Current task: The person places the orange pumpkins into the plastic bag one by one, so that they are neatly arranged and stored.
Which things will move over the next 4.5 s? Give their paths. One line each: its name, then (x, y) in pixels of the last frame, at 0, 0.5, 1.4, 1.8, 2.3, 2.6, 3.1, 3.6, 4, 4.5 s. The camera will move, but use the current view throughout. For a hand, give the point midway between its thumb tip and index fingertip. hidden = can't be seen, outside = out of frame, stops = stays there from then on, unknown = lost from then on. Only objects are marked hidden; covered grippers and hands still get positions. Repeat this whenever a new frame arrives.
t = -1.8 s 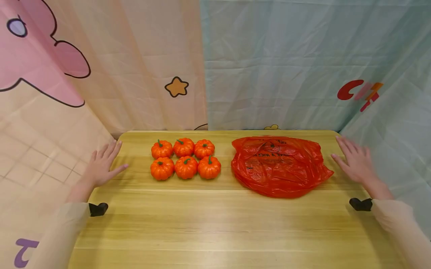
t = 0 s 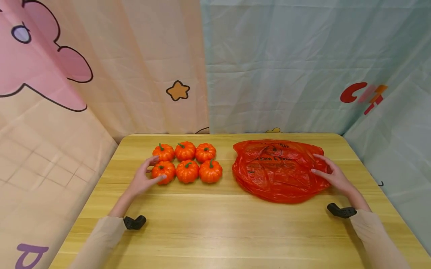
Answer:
small orange pumpkin: (164, 173) (164, 172) (163, 173) (161, 172) (161, 169) (164, 168) (169, 163) (175, 159) (183, 158) (202, 153)
left hand: (159, 167) (161, 170) (161, 171) (159, 171) (159, 168) (162, 167) (167, 163) (174, 159) (182, 158) (201, 153)
right hand: (314, 163) (314, 164) (314, 163) (315, 163) (315, 161) (315, 157) (312, 155) stops

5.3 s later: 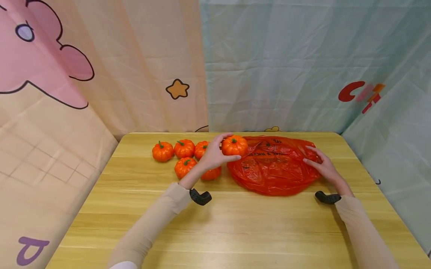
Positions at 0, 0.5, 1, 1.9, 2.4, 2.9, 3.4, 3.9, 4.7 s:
small orange pumpkin: (234, 146) (255, 146) (269, 147) (285, 147) (288, 150) (288, 151) stops
left hand: (236, 145) (257, 145) (272, 146) (286, 147) (289, 149) (288, 150) (287, 151) (288, 144) (270, 138)

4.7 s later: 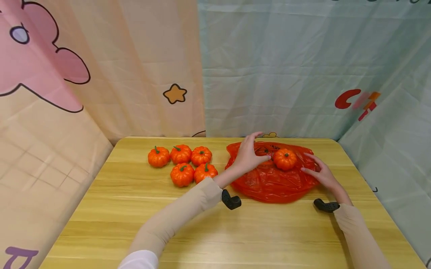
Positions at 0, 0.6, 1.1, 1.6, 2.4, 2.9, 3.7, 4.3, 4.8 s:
left hand: (267, 144) (236, 150) (203, 151) (164, 144) (142, 156) (150, 156) (154, 155) stops

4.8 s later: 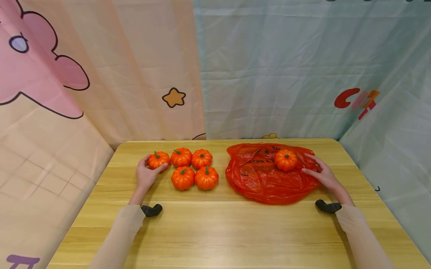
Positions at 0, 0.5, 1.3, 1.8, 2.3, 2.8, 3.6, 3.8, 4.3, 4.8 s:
small orange pumpkin: (159, 161) (159, 160) (158, 156) (170, 152) (193, 154) (214, 154) (248, 157) (253, 158) (265, 159) (268, 157)
left hand: (155, 160) (154, 158) (153, 153) (166, 149) (190, 153) (212, 153) (247, 156) (253, 156) (265, 156) (269, 154)

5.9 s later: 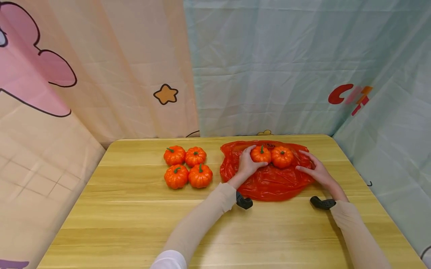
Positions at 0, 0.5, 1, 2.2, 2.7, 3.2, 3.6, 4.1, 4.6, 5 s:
left hand: (261, 153) (257, 156) (257, 156) (258, 152) (254, 151) (239, 151) (225, 152) (203, 155) (182, 160) (173, 166)

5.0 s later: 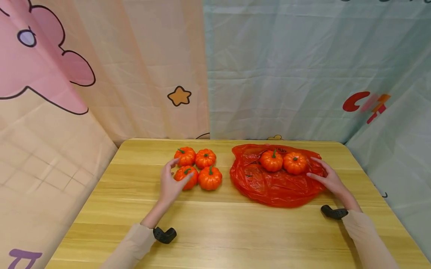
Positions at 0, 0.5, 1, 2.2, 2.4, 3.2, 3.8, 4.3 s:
small orange pumpkin: (187, 177) (186, 177) (186, 177) (185, 177) (186, 176) (185, 168) (206, 163) (230, 163)
left hand: (184, 167) (183, 173) (185, 175) (185, 175) (184, 175) (184, 166) (206, 161) (230, 160)

